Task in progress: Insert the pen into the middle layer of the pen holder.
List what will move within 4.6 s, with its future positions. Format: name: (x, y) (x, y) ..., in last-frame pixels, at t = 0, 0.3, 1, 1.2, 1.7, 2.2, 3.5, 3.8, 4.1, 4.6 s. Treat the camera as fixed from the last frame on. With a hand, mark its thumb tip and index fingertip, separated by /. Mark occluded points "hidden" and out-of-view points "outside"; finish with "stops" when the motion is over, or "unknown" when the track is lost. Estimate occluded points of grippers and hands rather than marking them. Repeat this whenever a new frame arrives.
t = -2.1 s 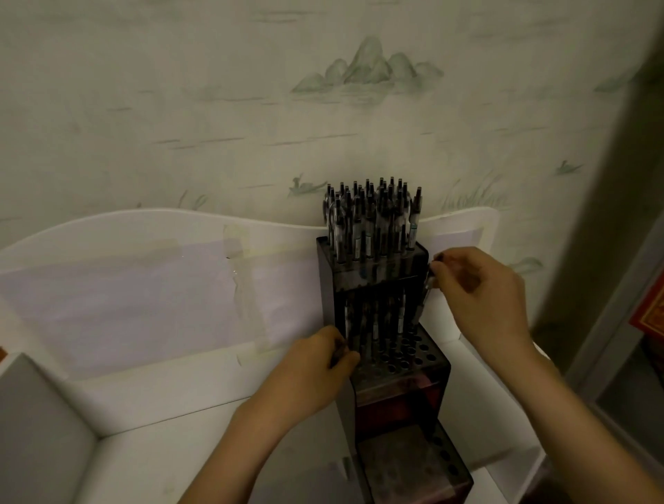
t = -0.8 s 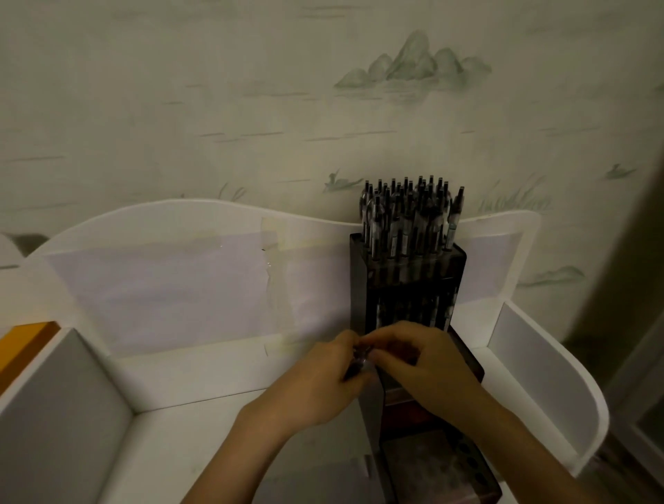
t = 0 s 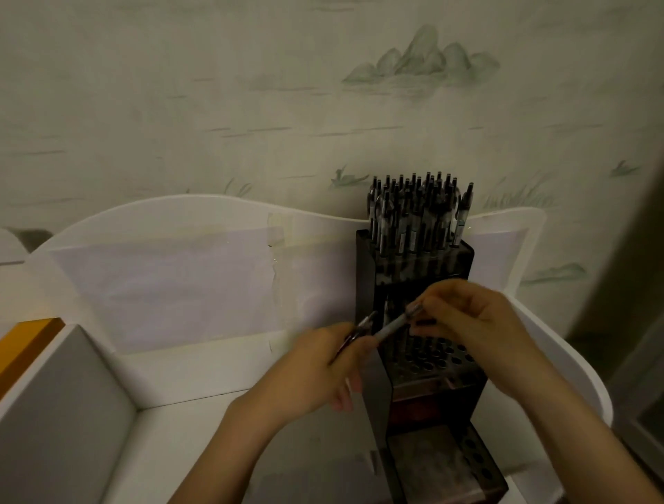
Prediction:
small bunch of black pens: (350, 339) (334, 339) (322, 342) (323, 342) (338, 342) (361, 355) (343, 343) (351, 342) hidden hidden
black and clear gel pen: (392, 326) (413, 296) (397, 312) (401, 315) (392, 327) hidden hidden hidden hidden hidden
black and clear gel pen: hidden hidden hidden hidden hidden (368, 346) (410, 320) (407, 331) hidden hidden
left hand: (372, 337)/(367, 357) (351, 335)/(351, 356) (342, 337)/(339, 355) (343, 336)/(342, 354) (355, 339)/(353, 354) (380, 360)/(377, 358) (356, 336)/(363, 340) (357, 350)/(358, 345) (372, 356)/(381, 353) (398, 362)/(409, 347)
right hand: (427, 301)/(417, 302) (458, 265)/(453, 262) (409, 268)/(403, 272) (413, 270)/(407, 276) (392, 303)/(391, 302) (382, 345)/(380, 331) (415, 303)/(410, 293) (408, 322)/(414, 307) (394, 349)/(396, 335) (404, 355)/(404, 342)

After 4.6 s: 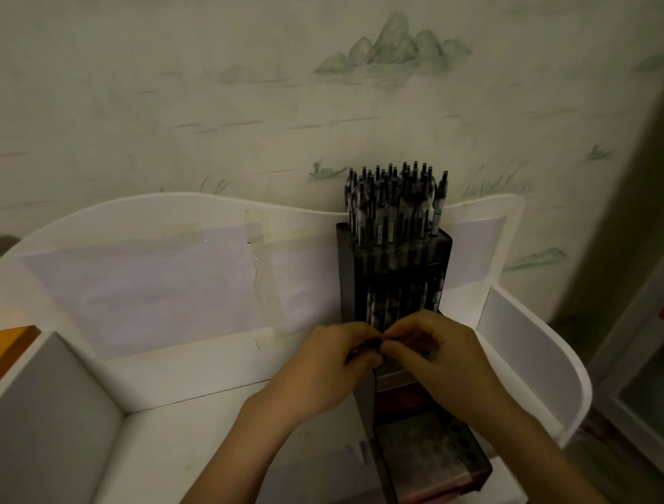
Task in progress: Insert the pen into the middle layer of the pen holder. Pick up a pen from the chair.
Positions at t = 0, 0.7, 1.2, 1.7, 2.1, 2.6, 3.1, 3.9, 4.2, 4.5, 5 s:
black and clear gel pen: (367, 346) (426, 300) (406, 315) (403, 325) hidden hidden hidden hidden hidden hidden hidden
left hand: (379, 352)/(390, 337) (344, 343)/(343, 309) (343, 346)/(339, 305) (361, 348)/(355, 308) (371, 355)/(362, 328) (322, 418)/(311, 371) outside outside outside outside outside
right hand: (385, 346)/(384, 333) (430, 274)/(431, 258) (405, 299)/(410, 281) (399, 311)/(400, 299) (403, 356)/(409, 330) (337, 424)/(338, 377) outside outside outside outside outside

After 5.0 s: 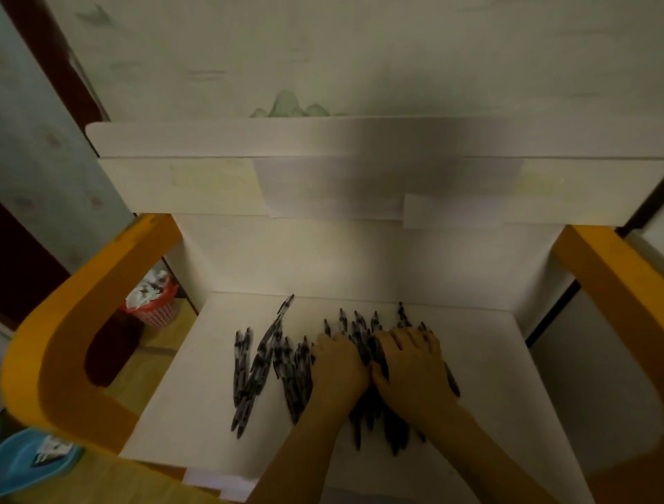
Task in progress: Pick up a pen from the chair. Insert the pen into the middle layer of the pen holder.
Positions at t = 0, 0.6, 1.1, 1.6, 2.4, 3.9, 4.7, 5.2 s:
handful of black pens: (350, 364) (355, 359) (357, 354) (349, 343) (355, 309) outside outside outside
black and clear gel pen: hidden hidden hidden hidden (367, 285) hidden outside outside
left hand: (367, 358)/(343, 351) (377, 357)/(347, 347) (369, 360)/(362, 366) (359, 352)/(348, 355) (362, 325)/(354, 320) unknown
right hand: (374, 367)/(382, 344) (389, 364)/(397, 338) (397, 363)/(406, 336) (394, 365)/(407, 336) (418, 339)/(430, 312) unknown

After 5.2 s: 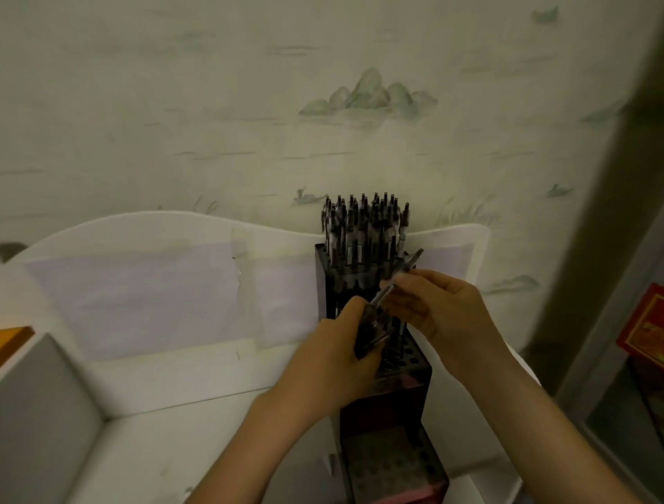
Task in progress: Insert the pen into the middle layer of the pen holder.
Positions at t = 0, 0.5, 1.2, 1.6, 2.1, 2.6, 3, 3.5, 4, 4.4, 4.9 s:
handful of black pens: (369, 329) (316, 338) (321, 339) (333, 344) (352, 351) (336, 350) (333, 349) (343, 339) (355, 348) (355, 339) (341, 326)
black and clear gel pen: (394, 281) (393, 304) (380, 338) (380, 335) hidden hidden hidden hidden hidden hidden hidden
black and clear gel pen: hidden hidden hidden hidden (363, 349) (413, 304) (399, 317) (394, 336) hidden hidden hidden
black and clear gel pen: hidden hidden hidden hidden hidden hidden hidden hidden (365, 337) (383, 325) (422, 303)
left hand: (381, 343)/(376, 328) (328, 339)/(325, 347) (334, 342)/(329, 350) (347, 347)/(342, 348) (363, 362)/(362, 349) (350, 353)/(349, 353) (346, 351)/(342, 353) (357, 342)/(353, 344) (368, 350)/(366, 349) (385, 341)/(367, 350) (368, 329)/(342, 344)
right hand: (398, 278)/(389, 277) (394, 301)/(395, 294) (380, 327)/(382, 323) (384, 329)/(388, 317) (362, 352)/(358, 347) (426, 294)/(425, 285) (406, 298)/(406, 289) (393, 318)/(397, 307) (366, 348)/(363, 334) (407, 309)/(401, 305) (435, 288)/(434, 283)

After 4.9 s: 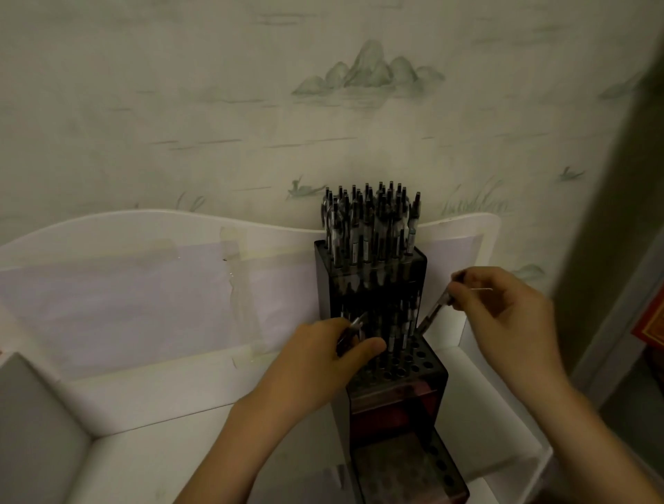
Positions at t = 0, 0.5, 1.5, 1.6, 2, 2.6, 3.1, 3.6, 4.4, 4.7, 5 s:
handful of black pens: (350, 335) (341, 342) (328, 362) (312, 357) (305, 346) (304, 352) (315, 357) (324, 369) (307, 353) (304, 344) (304, 343)
black and clear gel pen: (439, 304) (415, 328) hidden hidden hidden hidden hidden hidden hidden hidden hidden
black and clear gel pen: hidden hidden (365, 332) (368, 316) (361, 336) (351, 358) (349, 359) hidden hidden hidden hidden
black and clear gel pen: hidden hidden hidden hidden hidden hidden hidden (328, 365) (379, 329) stops
left hand: (382, 339)/(352, 354) (370, 346)/(342, 360) (356, 364)/(347, 355) (340, 351)/(333, 351) (323, 335)/(324, 348) (315, 352)/(323, 352) (323, 356)/(335, 361) (335, 371)/(337, 371) (319, 349)/(324, 358) (315, 342)/(323, 350) (314, 342)/(322, 349)
right hand: (453, 288)/(452, 281) (413, 309)/(418, 305) (386, 314)/(381, 310) (408, 289)/(405, 287) (365, 314)/(367, 302) (343, 350)/(349, 337) (346, 353)/(361, 336) (326, 365)/(320, 357) (394, 303)/(394, 297) (382, 295)/(382, 293) (381, 297)/(379, 297)

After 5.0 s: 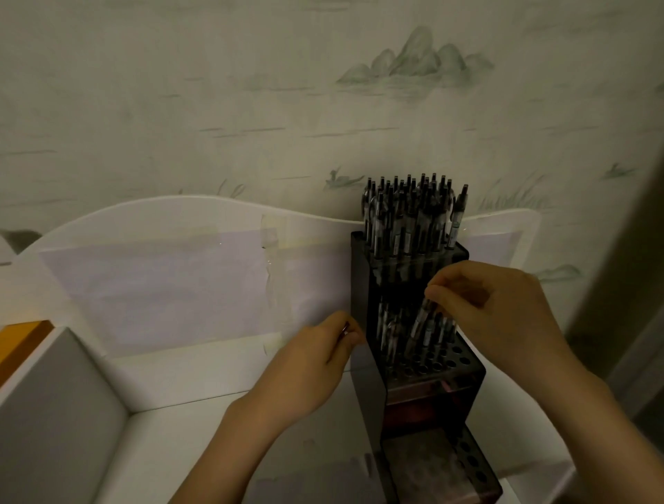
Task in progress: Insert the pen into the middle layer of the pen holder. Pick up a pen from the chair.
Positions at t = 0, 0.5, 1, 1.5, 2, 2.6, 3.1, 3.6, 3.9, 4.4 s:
black and clear gel pen: (420, 321) (405, 338) hidden hidden hidden hidden hidden hidden hidden hidden
black and clear gel pen: hidden hidden (382, 352) (446, 320) (427, 328) (422, 344) (422, 344) hidden hidden hidden
left hand: (355, 331)/(363, 339) (360, 343)/(368, 337) (392, 362)/(397, 346) (362, 354)/(364, 331) (359, 350)/(358, 316) (366, 354)/(365, 313) (391, 400)/(382, 346) outside unknown
right hand: (427, 289)/(425, 290) (402, 318)/(406, 312) (386, 354)/(384, 343) (472, 286)/(471, 276) (429, 310)/(429, 300) (423, 352)/(435, 317) (426, 404)/(430, 359) outside/(182, 499) unknown

